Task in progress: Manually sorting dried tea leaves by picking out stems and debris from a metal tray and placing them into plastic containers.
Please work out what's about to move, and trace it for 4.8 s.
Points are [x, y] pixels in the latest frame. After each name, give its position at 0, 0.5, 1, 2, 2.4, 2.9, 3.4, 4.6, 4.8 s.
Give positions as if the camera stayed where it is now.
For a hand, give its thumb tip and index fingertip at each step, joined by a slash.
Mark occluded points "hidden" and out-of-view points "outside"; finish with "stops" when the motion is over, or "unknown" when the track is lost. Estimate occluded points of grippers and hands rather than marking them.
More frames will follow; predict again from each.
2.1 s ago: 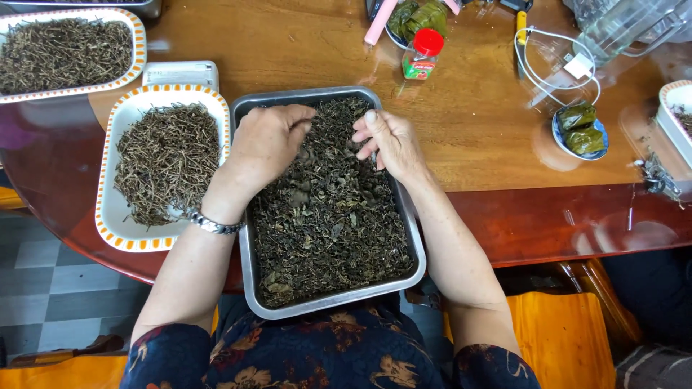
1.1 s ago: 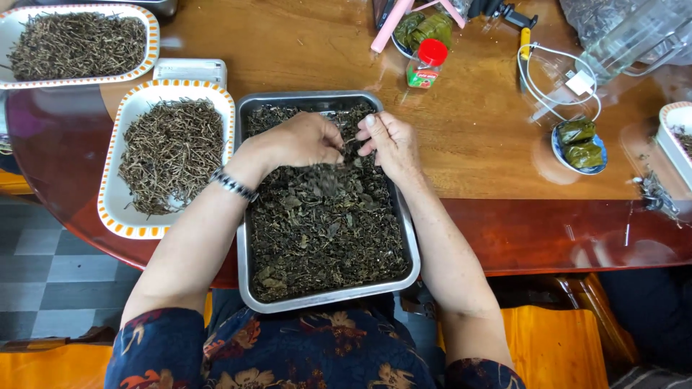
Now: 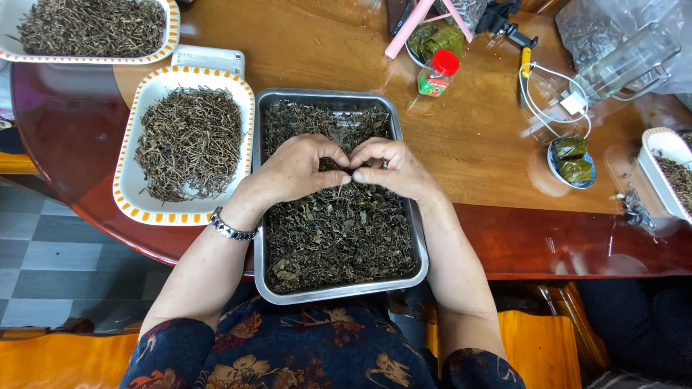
left hand: [348, 176]/[354, 166] [333, 175]/[332, 165] [333, 146]/[336, 144] [332, 137]/[335, 142] [334, 127]/[329, 132] [335, 132]/[334, 134] [358, 180]/[353, 172] [346, 136]/[343, 138] [348, 143]/[347, 147]
right hand: [351, 174]/[349, 165] [357, 156]/[356, 153] [351, 171]/[352, 170] [355, 161]/[358, 160] [354, 148]/[351, 146] [345, 152]/[339, 150] [370, 125]/[360, 113] [353, 133]/[357, 136] [354, 128]/[358, 131]

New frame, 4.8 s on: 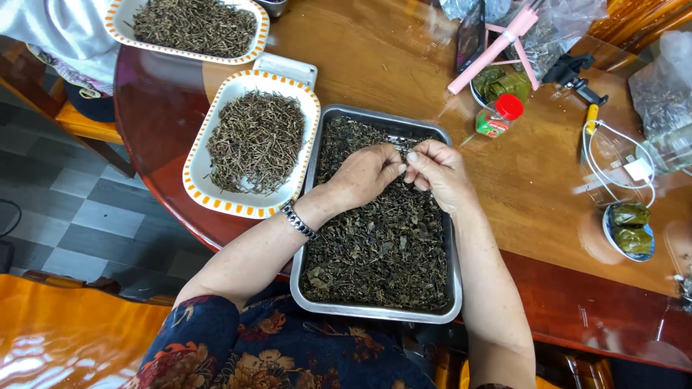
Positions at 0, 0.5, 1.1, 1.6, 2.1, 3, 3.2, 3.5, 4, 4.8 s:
left hand: [401, 169]/[399, 172] [361, 170]/[358, 175] [358, 187]/[357, 190] [382, 167]/[384, 164] [372, 192]/[374, 192] [367, 144]/[362, 150] [366, 143]/[361, 139] [355, 158]/[361, 157] [339, 165]/[338, 166] [351, 164]/[348, 167]
right hand: [408, 155]/[410, 159] [408, 167]/[414, 163] [386, 199]/[381, 191] [399, 178]/[399, 172] [413, 166]/[412, 160] [413, 158]/[411, 160] [397, 178]/[393, 172] [407, 172]/[402, 170] [404, 175]/[402, 176] [399, 175]/[396, 173]

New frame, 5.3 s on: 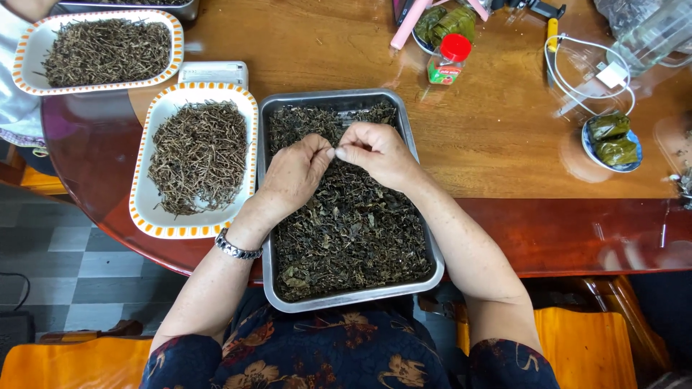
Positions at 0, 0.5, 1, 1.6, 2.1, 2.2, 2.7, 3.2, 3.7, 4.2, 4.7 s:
left hand: [329, 149]/[329, 159] [351, 192]/[349, 191] [347, 183]/[347, 187] [325, 157]/[341, 151] [332, 154]/[337, 157] [331, 148]/[336, 151] [326, 143]/[337, 145] [339, 155]/[341, 153] [329, 136]/[330, 146] [332, 149]/[332, 151] [328, 149]/[331, 148]
right hand: [338, 148]/[341, 152] [376, 118]/[382, 117] [377, 129]/[367, 128] [367, 169]/[369, 172] [355, 169]/[353, 166] [346, 176]/[344, 170] [351, 153]/[352, 152] [354, 140]/[355, 146] [329, 179]/[318, 176] [352, 153]/[347, 155] [352, 156]/[349, 156]

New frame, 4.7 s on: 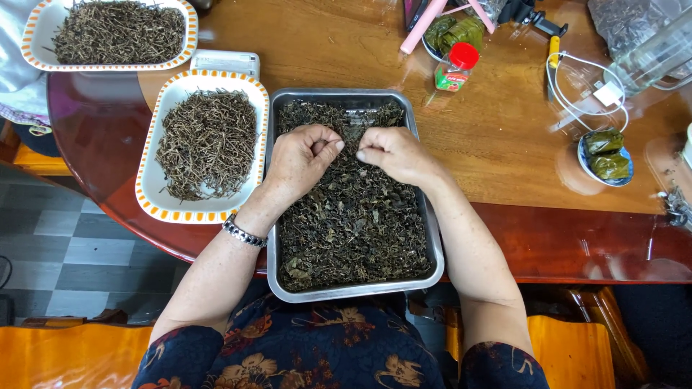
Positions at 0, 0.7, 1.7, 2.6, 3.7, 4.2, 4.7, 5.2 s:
small bunch of dried tea stems: hidden hidden hidden [382, 150] [388, 135] [376, 141] [364, 147] [372, 128]
left hand: [336, 143]/[339, 142] [322, 161]/[326, 154] [332, 158]/[323, 167] [337, 155]/[335, 157] [340, 139]/[329, 145] [328, 126]/[324, 129] [338, 136]/[333, 137] [358, 170]/[359, 167]
right hand: [360, 152]/[356, 151] [361, 155]/[359, 160] [379, 151]/[378, 147] [382, 145]/[383, 148] [384, 125]/[383, 115] [355, 170]/[348, 164] [366, 144]/[364, 143] [373, 127]/[379, 134]

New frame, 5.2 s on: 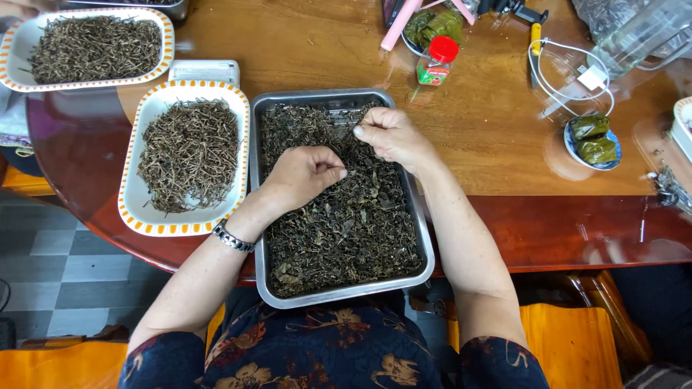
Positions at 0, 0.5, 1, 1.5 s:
small bunch of dried tea stems: [355, 129] [365, 119] [375, 138] [349, 140]
left hand: [343, 172]/[344, 169] [361, 180]/[362, 172] [352, 142]/[349, 150] [340, 128]/[329, 145]
right hand: [356, 127]/[362, 135] [363, 117]/[364, 128] [362, 115]/[363, 122] [350, 141]/[357, 142]

